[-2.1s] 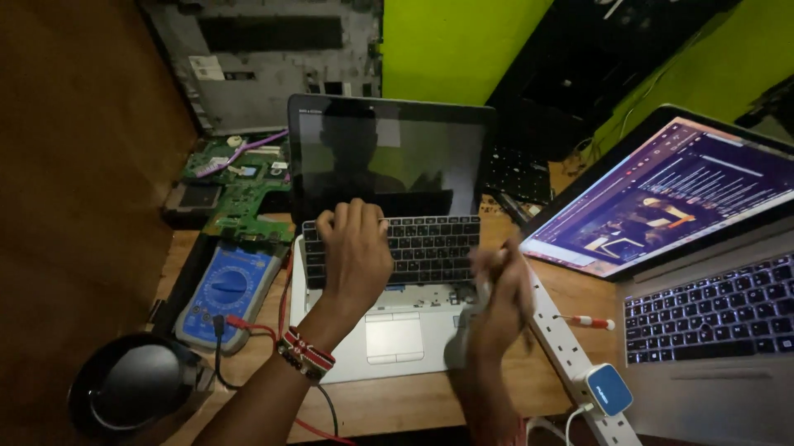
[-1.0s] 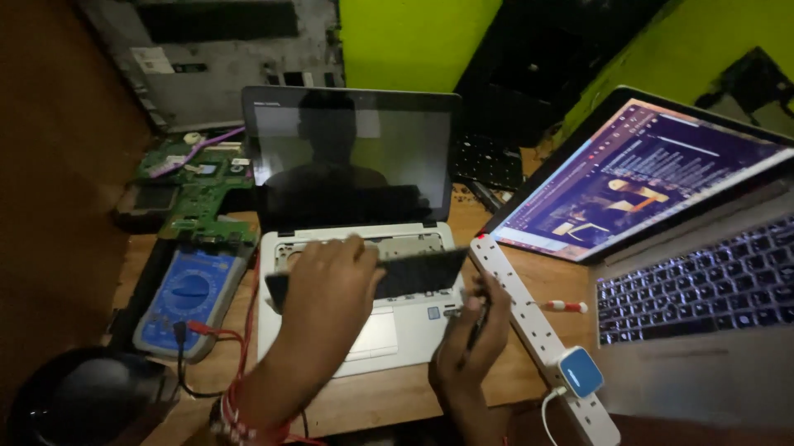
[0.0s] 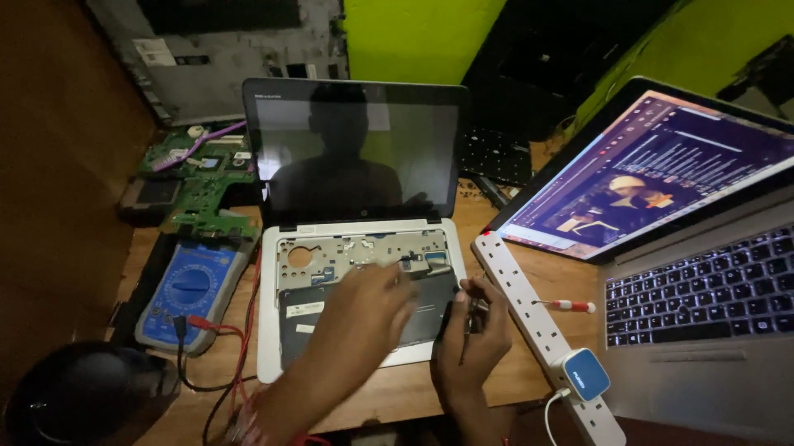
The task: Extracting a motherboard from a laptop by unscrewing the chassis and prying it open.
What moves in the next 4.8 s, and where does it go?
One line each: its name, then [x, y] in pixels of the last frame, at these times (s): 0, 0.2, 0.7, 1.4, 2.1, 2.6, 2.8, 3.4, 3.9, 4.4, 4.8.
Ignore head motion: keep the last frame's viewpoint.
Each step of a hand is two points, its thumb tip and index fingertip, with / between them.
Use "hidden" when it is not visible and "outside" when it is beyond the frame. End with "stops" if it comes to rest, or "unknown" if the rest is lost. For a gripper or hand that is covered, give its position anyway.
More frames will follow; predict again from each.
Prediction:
black tweezers: [469, 325] [467, 324] [464, 321] [461, 322] [455, 322] [434, 305] [432, 302] [422, 284] [435, 280] [428, 297] [424, 302]
left hand: [410, 293]/[416, 286] [404, 251]/[417, 256] [419, 256]/[431, 257] [414, 251]/[431, 247] [403, 263]/[393, 262] [392, 251]/[390, 260] [390, 251]/[390, 259] [390, 253]/[389, 260] [388, 253]/[388, 260] [380, 246]/[382, 253] [378, 258]/[386, 264]
right hand: [465, 294]/[470, 279] [463, 294]/[469, 279] [462, 290]/[466, 277] [460, 290]/[464, 276] [443, 294]/[447, 287] [426, 291]/[416, 285] [424, 291]/[415, 288] [416, 297]/[409, 290] [428, 303]/[419, 292] [420, 295]/[419, 283] [422, 294]/[414, 289]

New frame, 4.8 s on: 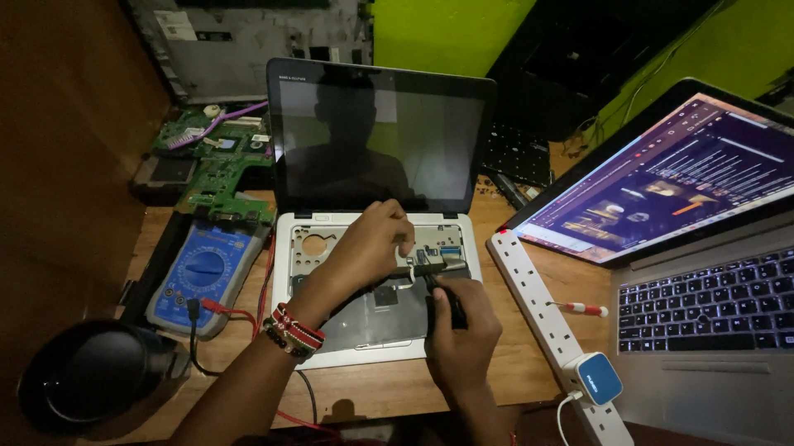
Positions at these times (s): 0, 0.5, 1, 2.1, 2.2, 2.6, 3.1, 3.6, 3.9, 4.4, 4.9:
black tweezers: [447, 297] [448, 298] [444, 297] [443, 295] [443, 295] [453, 297] [475, 296] [479, 299] [494, 295] stops
left hand: [396, 250]/[405, 256] [419, 285]/[404, 259] [419, 294]/[403, 253] [418, 288]/[400, 249] [418, 288]/[400, 249] [421, 284]/[404, 252] [420, 287]/[413, 271] [425, 282]/[421, 280] [439, 287]/[436, 259] [444, 270]/[450, 263] [446, 262]/[448, 263]
right hand: [445, 290]/[437, 283] [445, 290]/[440, 282] [441, 292]/[436, 288] [444, 294]/[434, 290] [444, 295]/[434, 290] [455, 290]/[444, 284] [477, 290]/[468, 274] [482, 291]/[472, 275] [494, 292]/[487, 272] stops

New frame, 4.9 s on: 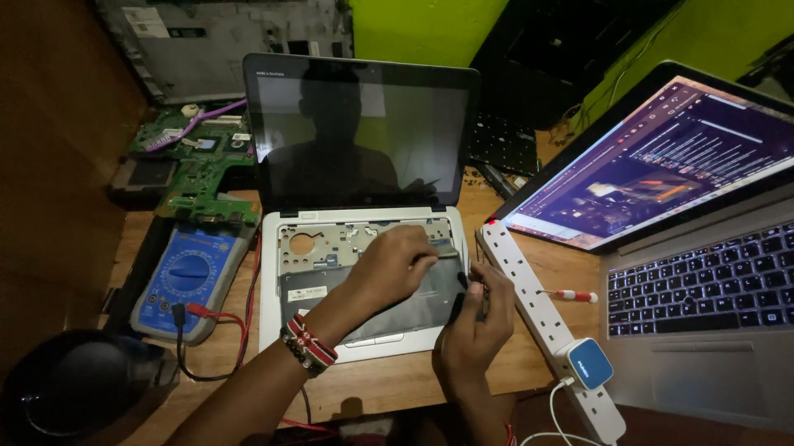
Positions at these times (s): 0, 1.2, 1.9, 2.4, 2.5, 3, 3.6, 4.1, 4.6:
black laptop keyboard with ribbon cables: [372, 305] [371, 299] [362, 276] [371, 211] [393, 216] [395, 202] [469, 178] [343, 76] [391, 103]
black tweezers: [481, 285] [481, 283] [493, 264] [445, 295] [449, 282] [455, 280] [463, 280] stops
left hand: [434, 256]/[436, 257] [425, 255]/[416, 256] [419, 224]/[415, 221] [331, 159]/[335, 150] [333, 166]/[355, 147] [371, 185]/[341, 129] [421, 213]/[429, 178] [358, 177]/[320, 154] [366, 181]/[347, 156]
right hand: [479, 283]/[472, 265] [480, 284]/[472, 263] [472, 280]/[481, 253] [431, 289]/[425, 273] [438, 288]/[424, 298] [451, 285]/[438, 302] [469, 280]/[452, 287] [452, 281]/[450, 261] [458, 283]/[451, 261]

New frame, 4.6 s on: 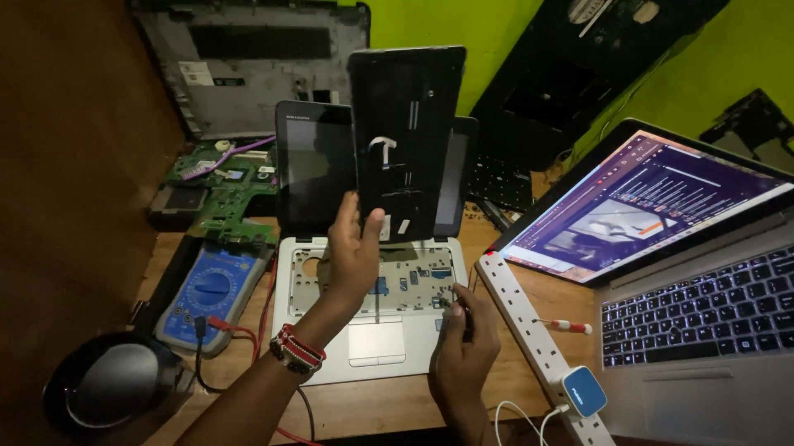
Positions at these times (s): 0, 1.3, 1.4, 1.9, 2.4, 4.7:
black laptop keyboard with ribbon cables: [403, 146] [544, 120] [544, 123] [524, 172] [515, 192] [510, 188]
left hand: [378, 211]/[362, 190] [480, 86]/[508, 72] [483, 92]/[508, 83] [497, 133]/[498, 136] [502, 161]/[496, 153] unknown
right hand: [459, 307]/[453, 287] [462, 310]/[452, 292] [464, 310]/[453, 292] [464, 310]/[455, 294] [462, 310]/[455, 292] [464, 303]/[471, 278]

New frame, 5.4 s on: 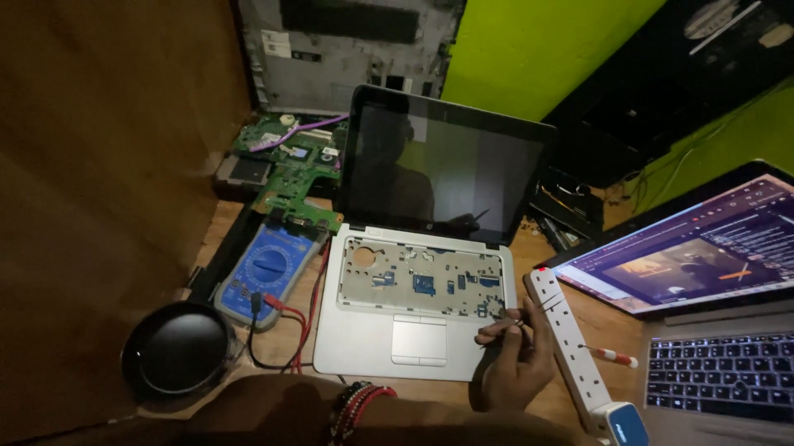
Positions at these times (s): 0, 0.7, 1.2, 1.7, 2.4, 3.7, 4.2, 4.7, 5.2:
black tweezers: [524, 321] [519, 325] [526, 338] [534, 352] [519, 351] [524, 348] [545, 354] [540, 351] [540, 348]
right hand: [518, 325]/[530, 299] [513, 326]/[524, 304] [524, 336]/[543, 309] [532, 337]/[536, 312] [514, 345]/[516, 345] [519, 342]/[520, 342] [539, 341]/[531, 344] [547, 343]/[542, 346] [546, 339]/[539, 343]

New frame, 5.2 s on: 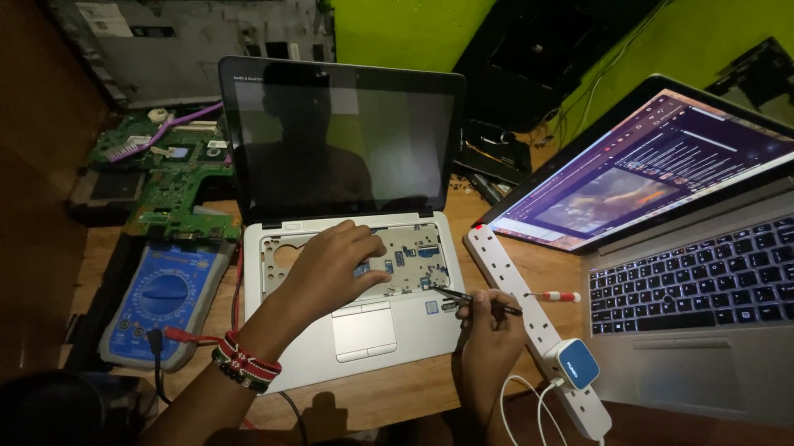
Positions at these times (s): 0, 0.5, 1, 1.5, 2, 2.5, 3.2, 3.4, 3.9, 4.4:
black tweezers: [476, 300] [475, 299] [475, 299] [476, 298] [470, 300] [457, 295] [454, 309] stops
left hand: [389, 279]/[381, 255] [389, 280]/[380, 257] [388, 280]/[381, 256] [388, 280]/[379, 257] [387, 278]/[378, 256] [387, 277]/[378, 255] [384, 265]/[378, 253] [393, 251]/[391, 240] [207, 246]/[205, 202] [167, 205]/[174, 195]
right hand: [480, 290]/[475, 295] [482, 289]/[475, 296] [479, 289]/[474, 296] [479, 289]/[477, 294] [479, 291]/[472, 301] [452, 297]/[458, 299] [448, 301]/[435, 293] stops

